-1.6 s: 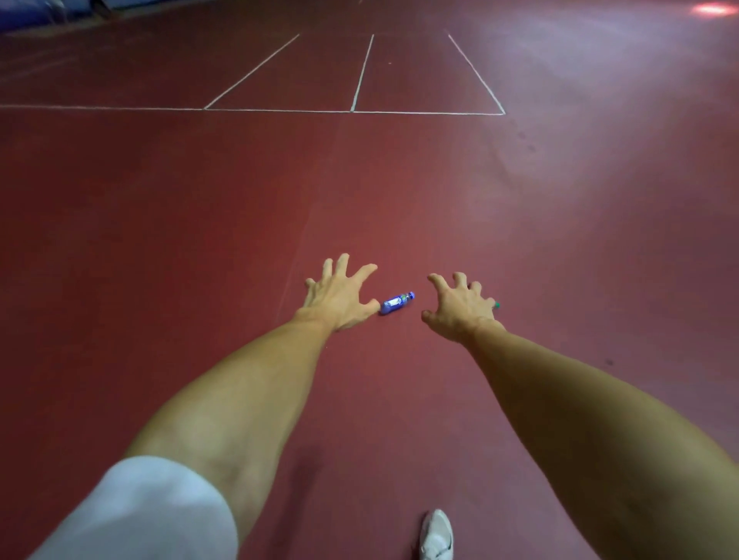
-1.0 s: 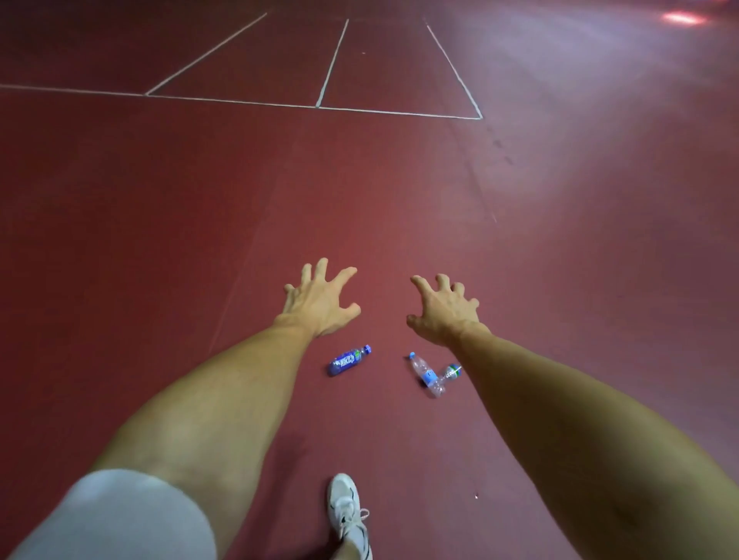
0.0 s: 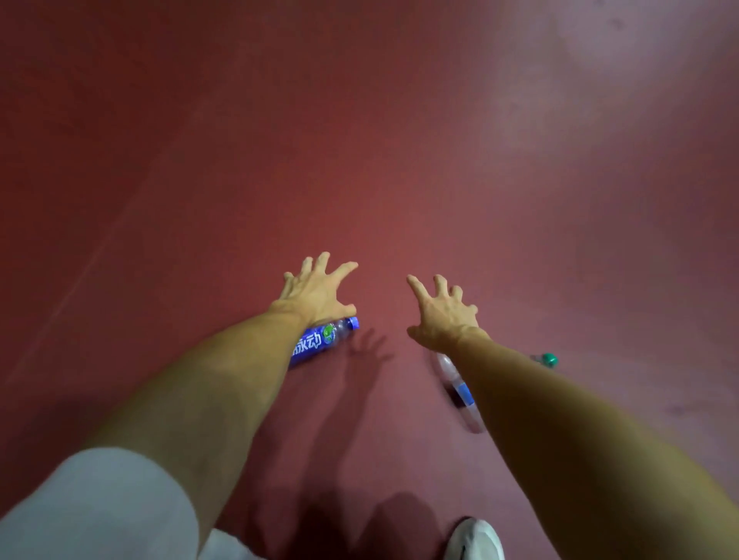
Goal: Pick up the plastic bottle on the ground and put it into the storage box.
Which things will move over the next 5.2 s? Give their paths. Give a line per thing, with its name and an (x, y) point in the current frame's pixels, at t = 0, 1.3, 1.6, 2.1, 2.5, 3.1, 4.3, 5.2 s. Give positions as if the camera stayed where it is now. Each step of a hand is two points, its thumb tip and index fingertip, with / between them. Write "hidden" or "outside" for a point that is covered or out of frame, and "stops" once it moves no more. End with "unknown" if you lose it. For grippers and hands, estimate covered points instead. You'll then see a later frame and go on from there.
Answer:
blue plastic bottle with dark blue cap: (315, 341) (332, 358) (334, 358) (338, 366) (340, 368) (312, 300) hidden hidden
clear bottle with light blue cap: (460, 390) (431, 376) (420, 371) (419, 376) (415, 379) (403, 286) hidden hidden
left hand: (353, 309)/(354, 261) (340, 366)/(348, 330) (343, 374)/(349, 331) (351, 381)/(354, 338) (350, 389)/(351, 341) (333, 320)/(326, 250) unknown
right hand: (414, 328)/(413, 274) (428, 376)/(421, 341) (414, 379)/(415, 338) (413, 375)/(410, 342) (410, 397)/(406, 345) (398, 325)/(387, 248) unknown

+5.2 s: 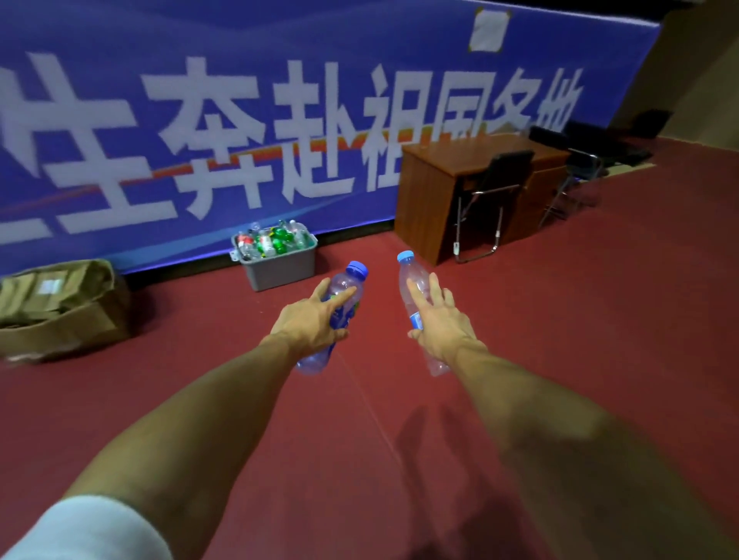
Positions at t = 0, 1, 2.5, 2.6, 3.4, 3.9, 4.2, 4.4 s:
blue plastic bottle with dark blue cap: (335, 315) (264, 161) (274, 196) (275, 207) (277, 220) stops
clear bottle with light blue cap: (421, 313) (301, 161) (296, 188) (298, 200) (301, 220) stops
left hand: (348, 331)/(354, 285) (273, 179)/(269, 160) (280, 202)/(273, 195) (281, 211)/(274, 205) (280, 221)/(273, 215) stops
right hand: (412, 330)/(413, 277) (301, 182)/(296, 157) (297, 198)/(292, 186) (299, 208)/(295, 197) (299, 226)/(298, 217) stops

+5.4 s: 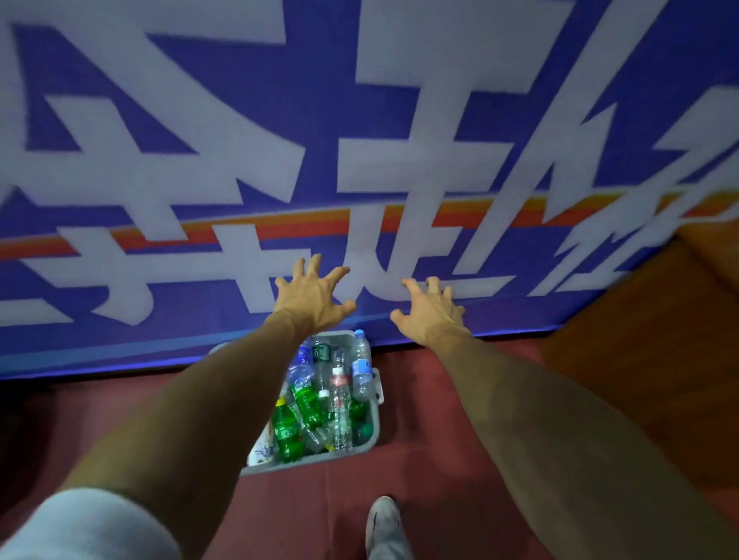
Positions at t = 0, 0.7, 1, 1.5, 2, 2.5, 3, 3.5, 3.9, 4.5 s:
left hand: (351, 300)/(344, 263) outside unknown
right hand: (393, 310)/(406, 280) outside unknown

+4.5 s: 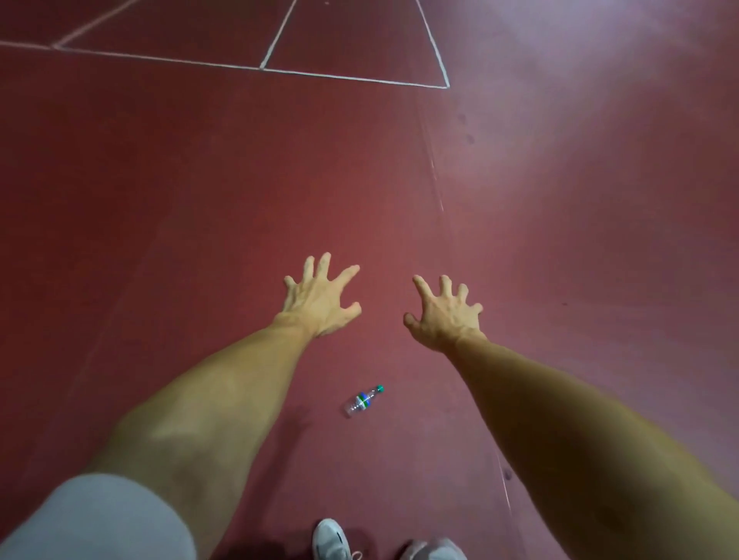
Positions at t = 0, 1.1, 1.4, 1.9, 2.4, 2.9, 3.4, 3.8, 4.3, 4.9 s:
clear bottle with green cap and green-blue label: (364, 401) (364, 401) (364, 401) (365, 396) (362, 344) (315, 278) (140, 426) hidden hidden hidden
left hand: (355, 301)/(353, 262) (368, 378)/(363, 358) (367, 401)/(365, 377) (363, 400)/(366, 379) (358, 354)/(350, 327) (318, 296)/(290, 241) (159, 452)/(81, 423) unknown
right hand: (405, 312)/(417, 273) (378, 378)/(380, 356) (379, 392)/(381, 372) (385, 395)/(386, 372) (377, 357)/(376, 320) (330, 284)/(314, 247) (176, 414)/(99, 387) unknown

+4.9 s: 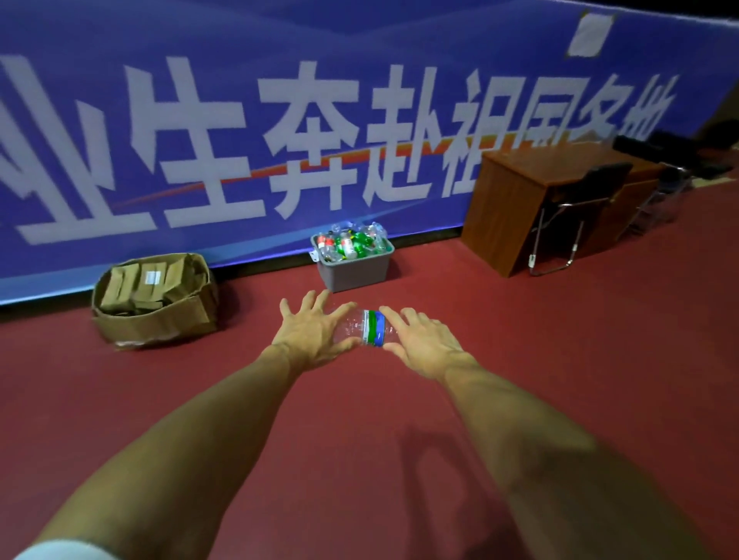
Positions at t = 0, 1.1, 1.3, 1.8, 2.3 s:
clear bottle with green cap and green-blue label: (373, 328) (367, 166) (359, 161) (350, 159) (349, 195)
left hand: (359, 337)/(354, 297) (358, 171)/(350, 160) (352, 165)/(345, 157) (344, 164)/(339, 160) (343, 201)/(339, 197)
right hand: (385, 342)/(383, 302) (372, 176)/(371, 163) (363, 171)/(361, 161) (354, 170)/(353, 161) (352, 205)/(354, 198)

